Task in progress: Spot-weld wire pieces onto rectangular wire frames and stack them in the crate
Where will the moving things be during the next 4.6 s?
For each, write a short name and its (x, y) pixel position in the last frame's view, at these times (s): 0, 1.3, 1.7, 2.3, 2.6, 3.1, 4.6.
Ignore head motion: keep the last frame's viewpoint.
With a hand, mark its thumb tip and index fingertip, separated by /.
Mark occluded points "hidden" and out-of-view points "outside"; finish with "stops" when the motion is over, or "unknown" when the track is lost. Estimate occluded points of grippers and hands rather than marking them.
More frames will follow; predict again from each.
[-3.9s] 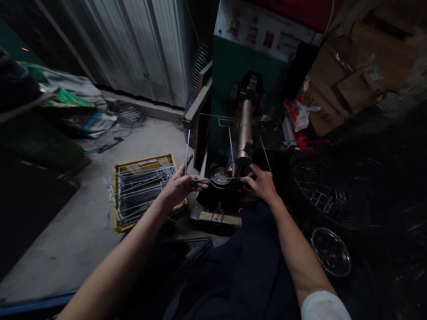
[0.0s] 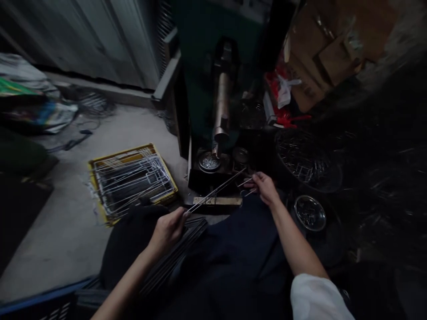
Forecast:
rectangular wire frame: (213, 195) hidden hidden (228, 196) (210, 195) (193, 189) (198, 175)
small bent wire piece: hidden hidden hidden (291, 194) (229, 181) (212, 174) (219, 160)

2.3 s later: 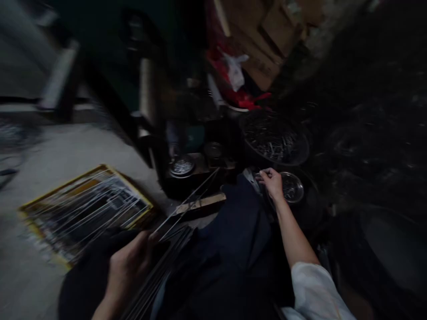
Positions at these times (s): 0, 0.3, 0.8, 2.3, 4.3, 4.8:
rectangular wire frame: (190, 203) (164, 211) (136, 211) (138, 194) (175, 178) (174, 168)
small bent wire piece: (260, 177) (187, 186) (160, 185) (165, 167) hidden hidden
small bent wire piece: hidden hidden hidden hidden (257, 178) (159, 193)
left hand: (155, 238)/(154, 245) (131, 253)/(136, 257) (99, 263)/(107, 265) (106, 238)/(112, 249) (150, 214)/(146, 217) (149, 206)/(154, 207)
right hand: (257, 172)/(259, 173) (189, 180)/(194, 183) (162, 180)/(170, 181) (167, 164)/(173, 166) (254, 174)/(256, 176) (158, 186)/(167, 187)

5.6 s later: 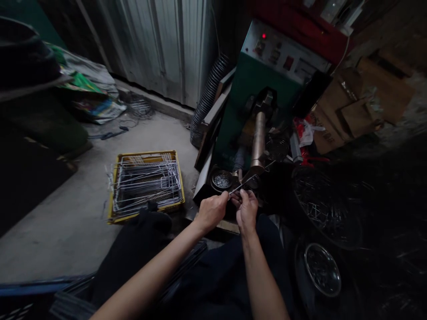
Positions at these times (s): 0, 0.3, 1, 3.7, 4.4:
black smartphone: hidden hidden hidden (342, 69) outside
left hand: (222, 200)/(225, 200) (224, 197)/(226, 197) (234, 190)/(232, 191) (206, 201)/(211, 162) outside
right hand: (242, 190)/(243, 192) (242, 186)/(243, 189) (248, 184)/(250, 187) (380, 30)/outside outside

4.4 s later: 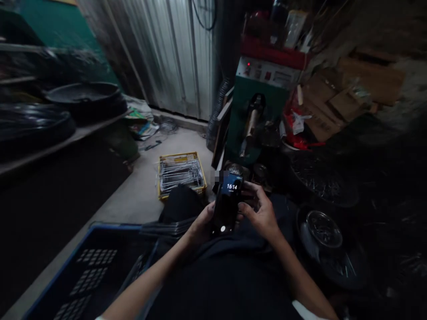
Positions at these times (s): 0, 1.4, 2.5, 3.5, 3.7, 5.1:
black smartphone: (227, 204) (227, 225) (229, 227) stops
left hand: (214, 207)/(232, 199) (218, 221)/(239, 221) (219, 223)/(237, 222) stops
right hand: (241, 204)/(245, 184) (242, 261)/(236, 246) (239, 264)/(236, 248) (238, 265)/(236, 251) (240, 263)/(237, 250) (236, 260)/(234, 248)

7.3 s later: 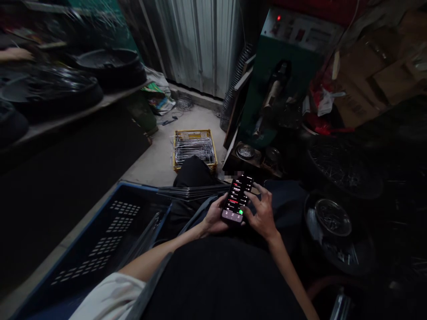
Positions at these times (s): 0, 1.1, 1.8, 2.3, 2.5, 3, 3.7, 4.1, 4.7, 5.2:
right hand: (243, 206)/(245, 193) (237, 212)/(239, 200) (243, 207)/(245, 195) (239, 214)/(239, 203) (241, 211)/(241, 199) (240, 215)/(240, 204) (244, 210)/(244, 199) (238, 218)/(237, 206) (242, 213)/(242, 201) (238, 220)/(238, 207)

